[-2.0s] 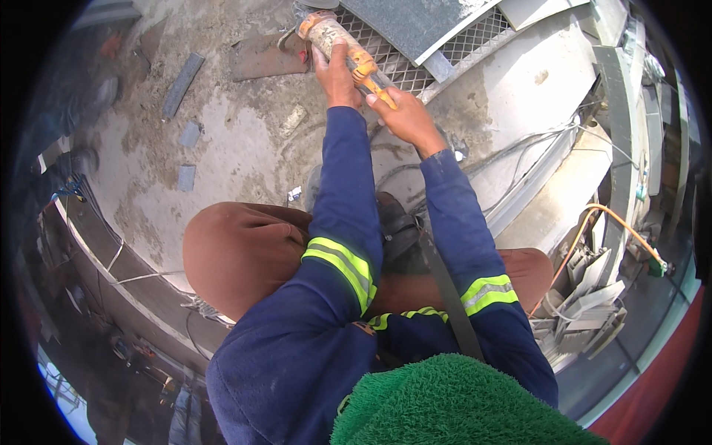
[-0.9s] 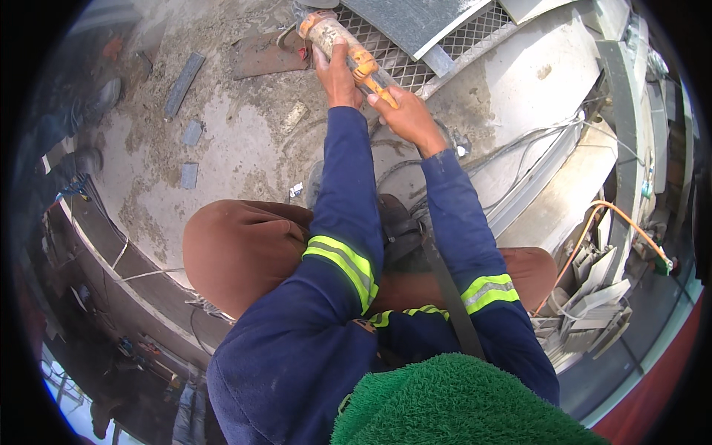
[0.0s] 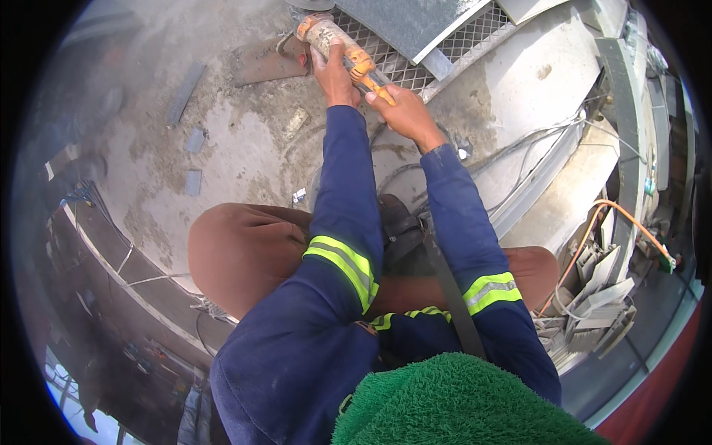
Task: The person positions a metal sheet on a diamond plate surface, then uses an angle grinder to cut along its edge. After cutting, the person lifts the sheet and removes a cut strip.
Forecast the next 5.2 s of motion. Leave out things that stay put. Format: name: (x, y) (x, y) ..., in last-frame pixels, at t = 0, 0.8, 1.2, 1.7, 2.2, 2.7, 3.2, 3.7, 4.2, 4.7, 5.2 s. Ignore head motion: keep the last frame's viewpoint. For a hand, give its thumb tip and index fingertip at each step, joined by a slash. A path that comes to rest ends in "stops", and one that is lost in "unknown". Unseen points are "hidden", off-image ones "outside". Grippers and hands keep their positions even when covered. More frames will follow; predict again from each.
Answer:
orange angle grinder: (345, 50) (345, 50) (345, 49) (353, 59) (342, 52) (348, 54) (354, 59) (347, 49) (352, 55) (358, 63) (347, 47)
left hand: (337, 42)/(324, 33) (335, 40)/(321, 32) (338, 40)/(323, 32) (346, 51)/(330, 40) (334, 42)/(322, 37) (339, 47)/(323, 40) (346, 52)/(334, 44) (341, 42)/(327, 34) (345, 48)/(330, 40) (352, 56)/(333, 48) (341, 40)/(328, 31)
right hand: (368, 95)/(380, 105) (366, 92)/(378, 101) (368, 92)/(378, 101) (377, 105)/(387, 113) (364, 96)/(374, 100) (372, 100)/(381, 105) (379, 106)/(387, 113) (371, 94)/(381, 102) (375, 101)/(384, 105) (381, 110)/(390, 114) (369, 92)/(379, 99)

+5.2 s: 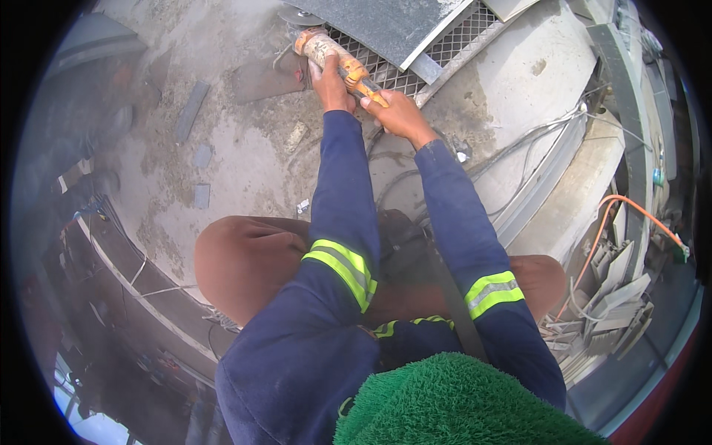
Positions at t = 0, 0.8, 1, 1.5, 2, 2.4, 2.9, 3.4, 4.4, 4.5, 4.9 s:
orange angle grinder: (339, 60) (348, 73) (353, 76) (347, 69) (347, 70) (352, 76) (351, 74) (345, 65) (356, 79) (351, 73) (347, 65)
left hand: (332, 53)/(321, 46) (343, 67)/(326, 59) (346, 70)/(329, 62) (340, 62)/(324, 53) (340, 62)/(327, 54) (346, 68)/(327, 61) (343, 67)/(330, 59) (338, 59)/(329, 51) (350, 72)/(336, 62) (344, 67)/(331, 57) (341, 58)/(328, 50)
right hand: (363, 101)/(374, 108) (375, 117)/(385, 122) (378, 121)/(387, 123) (371, 111)/(380, 115) (371, 109)/(381, 112) (378, 118)/(387, 119) (376, 116)/(385, 121) (368, 106)/(378, 110) (382, 122)/(390, 126) (377, 117)/(385, 121) (371, 105)/(378, 111)

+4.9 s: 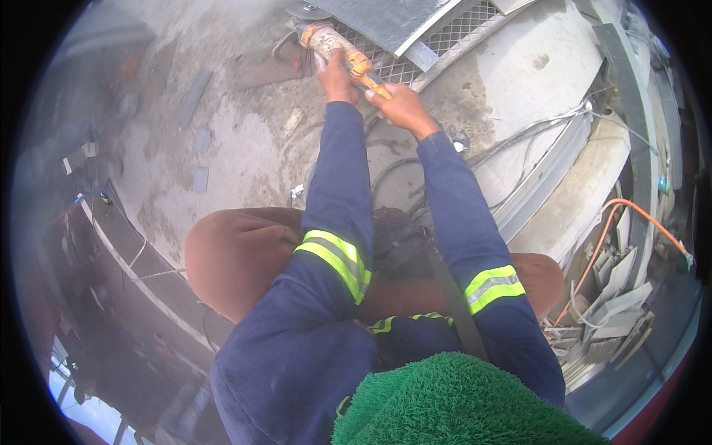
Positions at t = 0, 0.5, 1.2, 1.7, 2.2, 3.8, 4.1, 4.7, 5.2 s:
orange angle grinder: (345, 53) (356, 66) (354, 64) (352, 61) (360, 70) (360, 75) (361, 72) (352, 60) (361, 69)
left hand: (338, 46)/(327, 40) (349, 58)/(333, 52) (346, 56)/(333, 50) (345, 53)/(332, 47) (352, 62)/(339, 53) (352, 67)/(342, 57) (353, 64)/(341, 54) (346, 53)/(335, 46) (356, 61)/(339, 54)
right hand: (367, 93)/(375, 99) (380, 107)/(388, 115) (378, 106)/(387, 111) (374, 100)/(382, 107) (384, 113)/(392, 120) (385, 117)/(395, 126) (384, 114)/(395, 123) (373, 101)/(381, 106) (384, 113)/(392, 117)

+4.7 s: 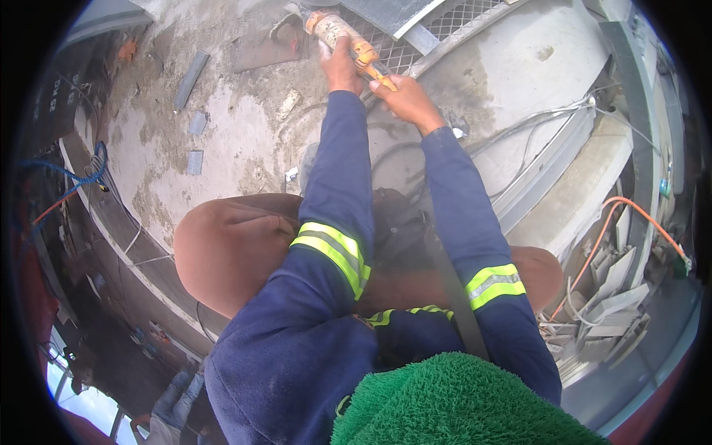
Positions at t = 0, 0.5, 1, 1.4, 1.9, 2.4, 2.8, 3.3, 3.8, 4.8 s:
orange angle grinder: (350, 42) (359, 52) (362, 54) (353, 41) (361, 52) (364, 57) (356, 45) (362, 52) (326, 45) (279, 77)
left hand: (344, 35)/(334, 29) (354, 44)/(337, 37) (356, 47)/(340, 39) (348, 33)/(334, 29) (355, 43)/(342, 35) (359, 48)/(342, 41) (350, 36)/(337, 31) (357, 44)/(342, 36) (319, 41)/(322, 38) (268, 71)/(288, 58)
right hand: (371, 84)/(379, 89) (381, 96)/(390, 101) (383, 98)/(391, 103) (373, 83)/(383, 94) (383, 95)/(393, 103) (388, 102)/(395, 108) (377, 86)/(386, 95) (385, 96)/(394, 104) (357, 92)/(369, 87) (338, 123)/(351, 102)

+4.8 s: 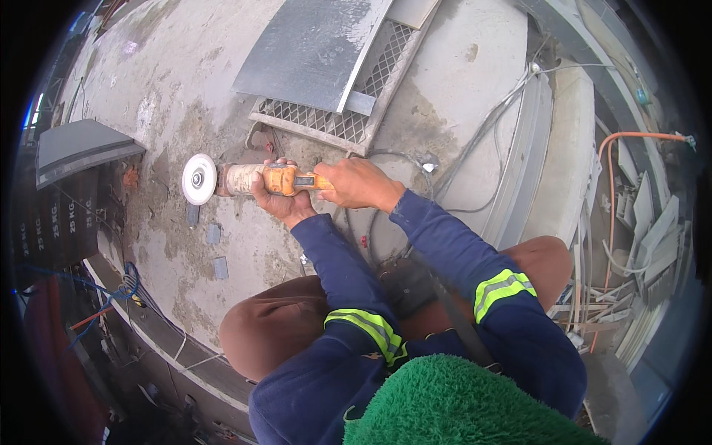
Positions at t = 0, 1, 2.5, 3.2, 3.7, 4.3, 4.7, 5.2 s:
orange angle grinder: (263, 180) (260, 180) (275, 172) (286, 159) (273, 131) (267, 126) (270, 122) (296, 126)
left hand: (252, 178)/(265, 162) (247, 179)/(259, 162) (264, 168)/(273, 160) (283, 149)/(281, 150) (274, 120)/(271, 123) (268, 114)/(265, 119) (272, 111)/(268, 117) (298, 115)/(293, 121)
right hand: (321, 202)/(325, 181) (367, 136)/(367, 134) (339, 152)/(342, 139) (330, 189)/(328, 162) (306, 160)/(305, 135) (292, 152)/(296, 129) (295, 151)/(302, 128) (322, 157)/(329, 136)

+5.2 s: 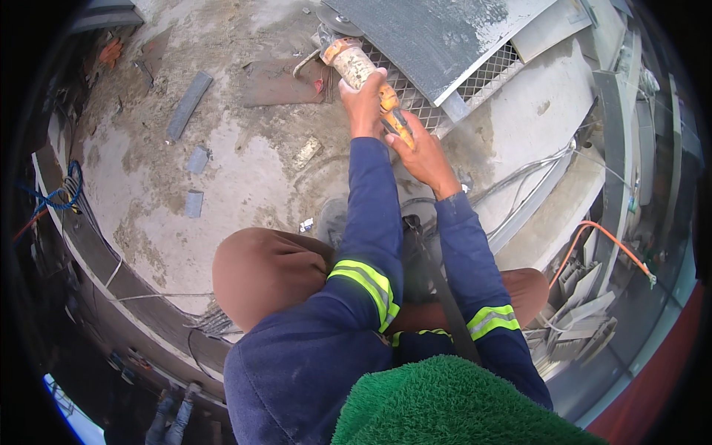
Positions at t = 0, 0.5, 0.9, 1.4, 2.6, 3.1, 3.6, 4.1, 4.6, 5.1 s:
orange angle grinder: (370, 81) (390, 105) (393, 113) (392, 108) (396, 109) (396, 103) (401, 110) (395, 98) (402, 100) (398, 92)
left hand: (382, 71)/(363, 69) (401, 97)/(380, 91) (405, 104)/(384, 97) (404, 101)/(381, 95) (384, 97)/(385, 93) (382, 89)/(381, 86) (389, 98)/(388, 93) (384, 84)/(384, 82) (394, 88)/(392, 87) (391, 78)/(383, 79)
right hand: (389, 136)/(400, 112) (410, 159)/(418, 136) (415, 167)/(421, 141) (413, 159)/(419, 126) (419, 161)/(428, 125) (418, 152)/(426, 117) (423, 161)/(431, 126) (417, 146)/(426, 112) (431, 144)/(433, 115) (426, 138)/(428, 111)

